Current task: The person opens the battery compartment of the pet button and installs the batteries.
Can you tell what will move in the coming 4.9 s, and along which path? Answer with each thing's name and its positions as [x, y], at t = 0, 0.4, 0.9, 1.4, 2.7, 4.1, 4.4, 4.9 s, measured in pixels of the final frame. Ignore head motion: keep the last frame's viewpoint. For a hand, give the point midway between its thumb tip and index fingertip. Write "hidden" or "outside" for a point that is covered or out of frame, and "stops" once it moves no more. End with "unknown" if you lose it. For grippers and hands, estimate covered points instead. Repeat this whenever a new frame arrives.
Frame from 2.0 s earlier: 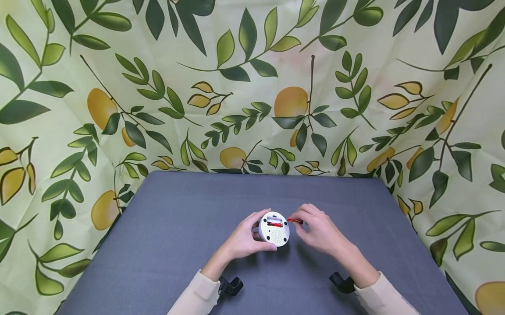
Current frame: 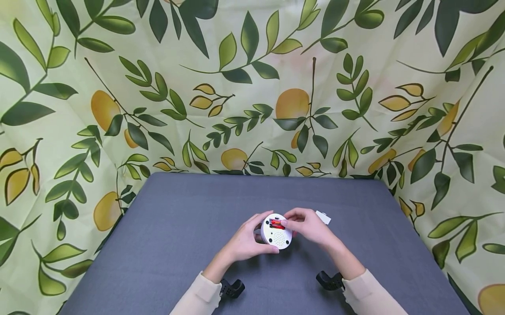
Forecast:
right hand: [285, 224] [287, 224] [287, 226] [287, 228] [310, 213] [326, 219] stops

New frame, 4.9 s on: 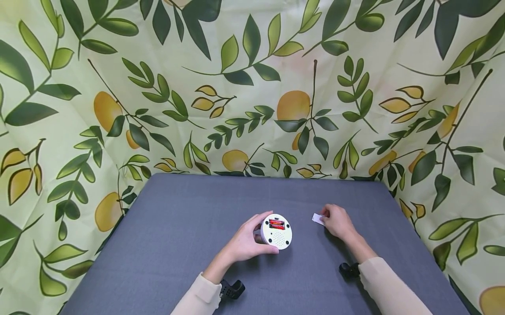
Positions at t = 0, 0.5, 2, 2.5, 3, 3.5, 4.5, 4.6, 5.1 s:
white battery cover: [319, 219] [319, 219] [297, 213] [292, 214] [285, 218] [281, 222] stops
right hand: [325, 219] [323, 218] [304, 213] [299, 213] [290, 217] [285, 222] stops

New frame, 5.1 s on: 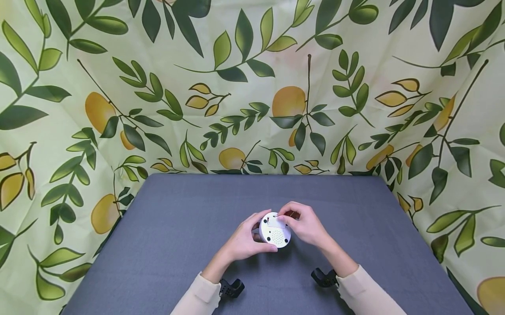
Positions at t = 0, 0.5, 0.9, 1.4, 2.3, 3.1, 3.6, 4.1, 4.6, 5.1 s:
white and green pet button: [274, 231] [273, 231] [274, 231] [274, 231] [275, 232] [274, 227] [276, 227] [273, 223] [272, 222] [272, 218]
left hand: [278, 231] [278, 231] [277, 230] [278, 231] [278, 232] [275, 228] [272, 222] stops

